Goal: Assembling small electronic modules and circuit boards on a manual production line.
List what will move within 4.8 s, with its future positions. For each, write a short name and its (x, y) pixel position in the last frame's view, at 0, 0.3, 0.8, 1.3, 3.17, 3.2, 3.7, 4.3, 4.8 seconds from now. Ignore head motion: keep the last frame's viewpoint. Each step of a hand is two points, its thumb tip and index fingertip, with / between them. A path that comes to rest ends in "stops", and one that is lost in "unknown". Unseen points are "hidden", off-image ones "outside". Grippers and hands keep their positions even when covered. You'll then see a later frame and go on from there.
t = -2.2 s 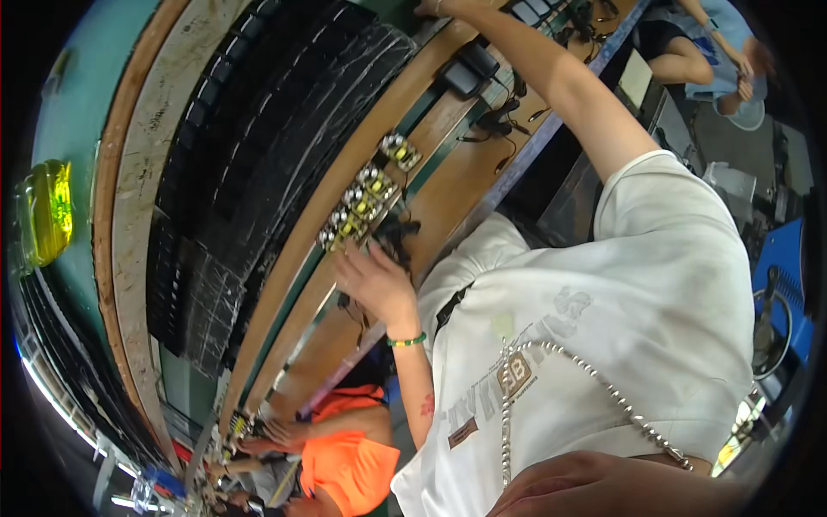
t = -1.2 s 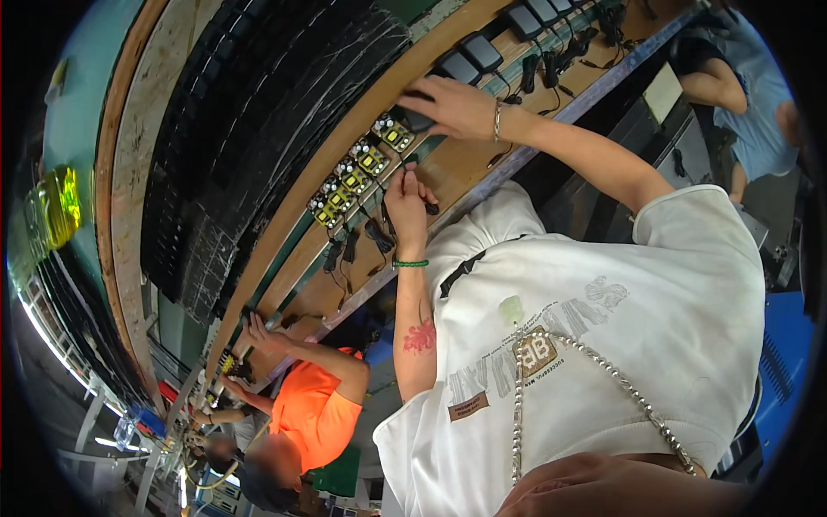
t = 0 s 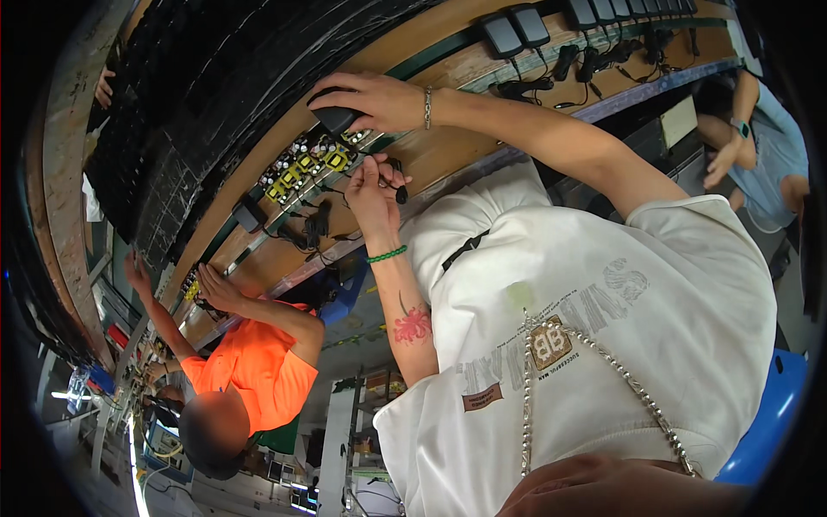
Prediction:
yellow circuit board in adapter base: (358, 134) (371, 139) (400, 145) (430, 167) hidden hidden hidden hidden hidden
black adapter cover: (345, 111) (354, 114) (396, 122) (436, 152) (345, 101) (345, 102) (344, 125) stops
left hand: (365, 159)/(381, 154) (378, 163)/(388, 158) (400, 183)/(384, 174) (441, 179)/(450, 175) (358, 110)/(389, 117) (358, 111)/(390, 119) (345, 166)/(359, 162) (335, 203)/(357, 188) (336, 179)/(328, 173)

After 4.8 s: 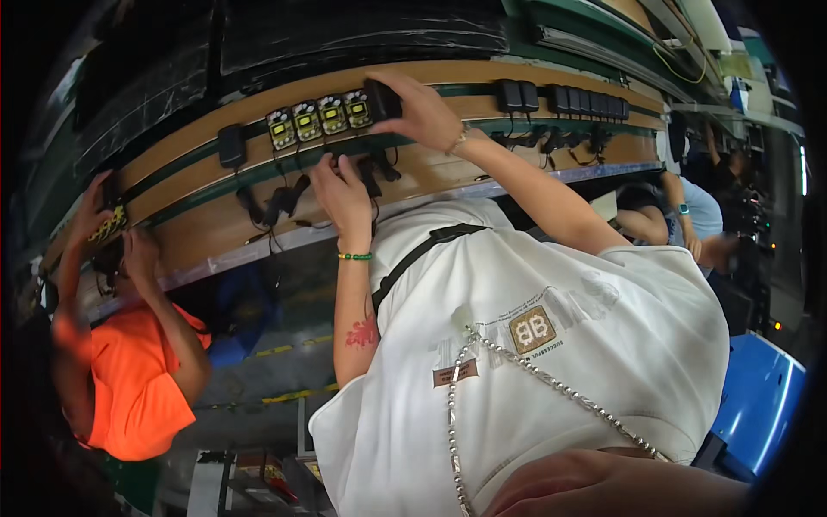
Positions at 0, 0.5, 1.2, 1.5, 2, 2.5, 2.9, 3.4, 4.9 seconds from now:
black adapter cover: (381, 101) (359, 86) (360, 85) (360, 84) (361, 84) (364, 107) stops
left hand: (347, 159)/(338, 155) (365, 149)/(371, 146) (366, 147)/(379, 153) (363, 140)/(376, 151) (364, 136)/(377, 145) (367, 135)/(383, 143) (363, 126)/(386, 140) (339, 152)/(329, 150) (339, 144)/(354, 150)
right hand: (375, 133)/(366, 80) (357, 116)/(344, 69) (355, 118)/(343, 71) (354, 116)/(343, 70) (356, 114)/(346, 69) (374, 127)/(365, 87) (381, 133)/(377, 113) (341, 22)/(335, 7) (334, 121)/(320, 92)

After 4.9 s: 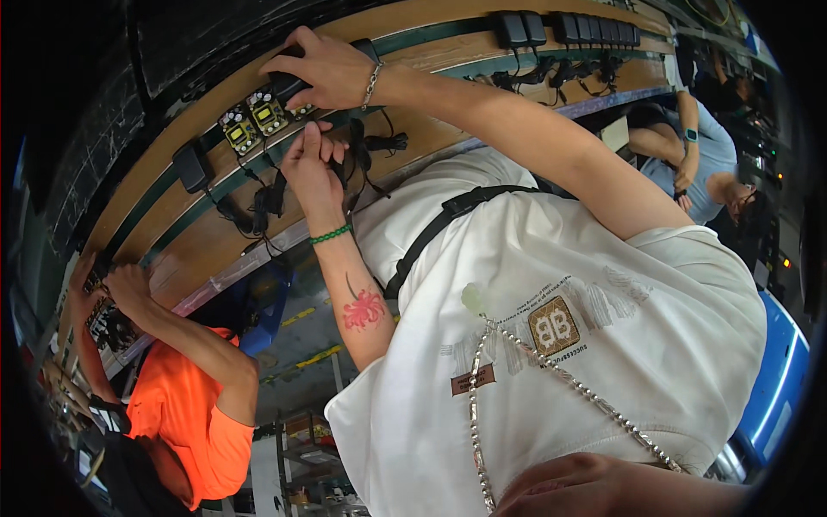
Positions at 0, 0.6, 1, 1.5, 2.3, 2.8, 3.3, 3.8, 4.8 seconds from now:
black adapter cover: (287, 78) (288, 95) (284, 104) (283, 108) (281, 115) stops
left hand: (308, 124)/(327, 127) (309, 123)/(326, 129) (310, 118)/(331, 123) (302, 110)/(326, 127) (285, 159)/(279, 164) (282, 147)/(283, 137) (290, 141)/(307, 138) (286, 134)/(303, 137) (291, 139)/(306, 144)
right hand: (295, 98)/(269, 71) (301, 105)/(273, 76) (310, 100)/(292, 70) (309, 106)/(303, 85) (286, 32)/(252, 25) (271, 108)/(247, 89) (275, 112)/(253, 91) (275, 111)/(255, 90) (279, 119)/(261, 93)

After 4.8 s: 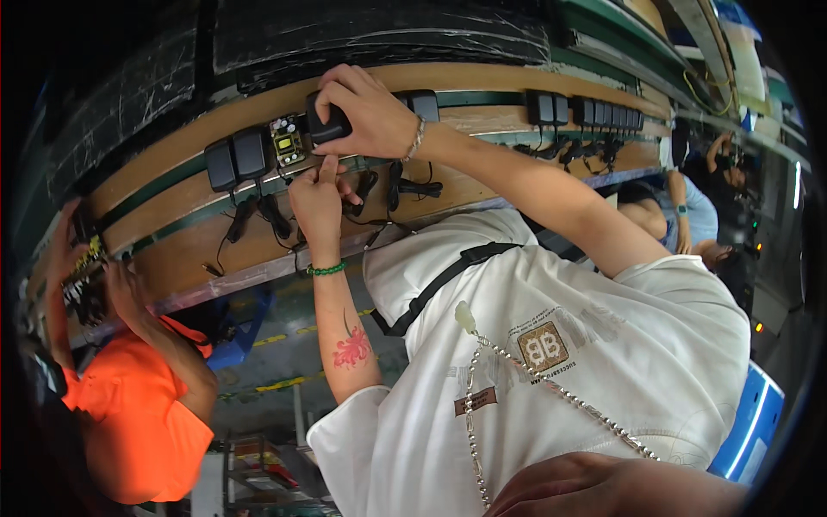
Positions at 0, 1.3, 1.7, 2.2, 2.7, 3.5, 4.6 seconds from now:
yellow circuit board in adapter base: (288, 141) (288, 141) (288, 141) (288, 141) (288, 139) (331, 137) (327, 137)
black adapter cover: (327, 118) (349, 119) stops
black adapter cover: hidden hidden hidden hidden (368, 2) (317, 95) (317, 93)
left hand: (331, 162)/(343, 171) (356, 137)/(373, 165) (343, 148)/(338, 175) (295, 179)/(296, 174) (289, 179)/(289, 165) (325, 169)/(332, 165) (332, 153)/(348, 163)
right hand: (327, 141)/(321, 110) (370, 129)/(357, 100) (370, 121)/(350, 97) (400, 21)/outside (358, 25)/outside (328, 117)/(295, 76) (327, 120)/(302, 72)

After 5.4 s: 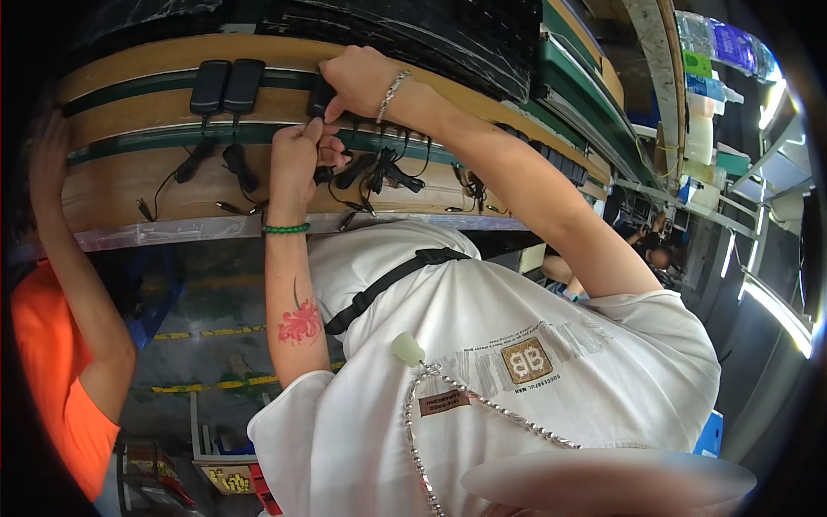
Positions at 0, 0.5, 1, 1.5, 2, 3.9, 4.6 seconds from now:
black adapter cover: (431, 108) (431, 108) (431, 108) (427, 109) (540, 151) (576, 171) (576, 171)
black adapter cover: (428, 94) (428, 94) (428, 94) (459, 125) (563, 168) stops
black adapter cover: (360, 101) (360, 101) (360, 101) (321, 79) (476, 118) (562, 163) (562, 163)
black adapter cover: (337, 90) (337, 90) (337, 90) (372, 95) (507, 136) (554, 159) (554, 159)
black adapter cover: (322, 96) (342, 99) (369, 103) (408, 110) (508, 139) (544, 155) (544, 155)
black power adapter with cord: (243, 85) (243, 85) (283, 94) (312, 84) (474, 123) (534, 151) (534, 151)
black power adapter with cord: (209, 87) (209, 87) (237, 83) (269, 81) (447, 114) (527, 148) (527, 148)
black power adapter with cord: (506, 138) (506, 138) (506, 138) (506, 138) (564, 166) hidden hidden
black power adapter with cord: (521, 145) (521, 145) (521, 145) (521, 145) (574, 173) hidden hidden
black adapter cover: hidden hidden hidden hidden hidden (438, 14) (445, 57)
left hand: (314, 121)/(331, 133) (303, 99)/(296, 122) (426, 70)/(407, 52) (358, 61)/(321, 56) (460, 125)/(440, 100) (257, 169)/(251, 159) (271, 115)/(255, 99)
right hand: (334, 112)/(333, 85) (303, 98)/(309, 96) (309, 118)/(313, 105) (375, 251)/(371, 252) (375, 249)/(374, 250) (432, 30)/(434, 10) (411, 90)/(460, 9)

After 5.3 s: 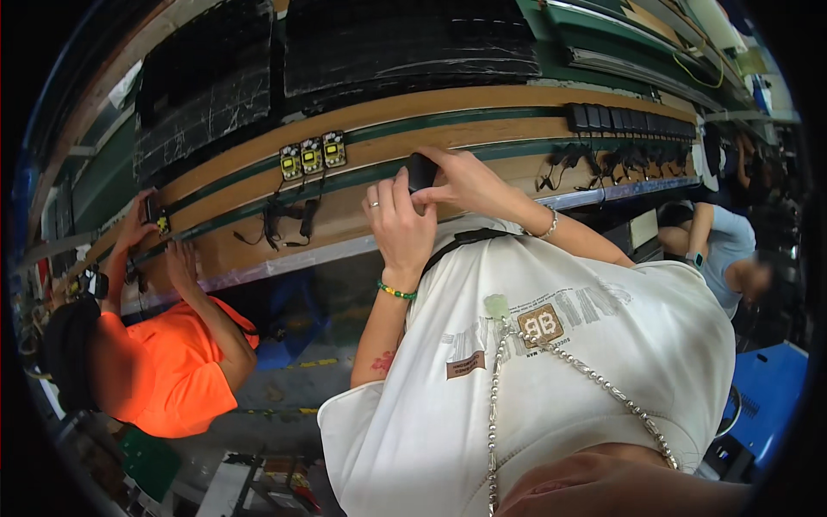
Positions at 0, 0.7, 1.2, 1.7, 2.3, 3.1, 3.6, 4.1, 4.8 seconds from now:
yellow circuit board in adapter base: (333, 150) (360, 153) (395, 147) (393, 152) (391, 152) hidden hidden hidden hidden
yellow circuit board in adapter base: (311, 156) (336, 149) (356, 145) stops
black adapter cover: (420, 174) (351, 126) (391, 119) (390, 123) (388, 119) (393, 132) (387, 136) (379, 141) (425, 124)
left hand: (424, 195)/(405, 169) (358, 185)/(353, 179) (391, 169)/(394, 165) (393, 157)/(405, 162) (393, 160)/(402, 168) (397, 158)/(407, 161) (394, 156)/(409, 165) (389, 143)/(404, 161) (427, 140)/(441, 169)
right hand: (423, 202)/(425, 167) (349, 149)/(329, 118) (387, 140)/(374, 106) (385, 143)/(371, 108) (384, 142)/(381, 95) (403, 148)/(397, 124) (402, 148)/(404, 135) (404, 145)/(400, 130) (440, 142)/(429, 117)

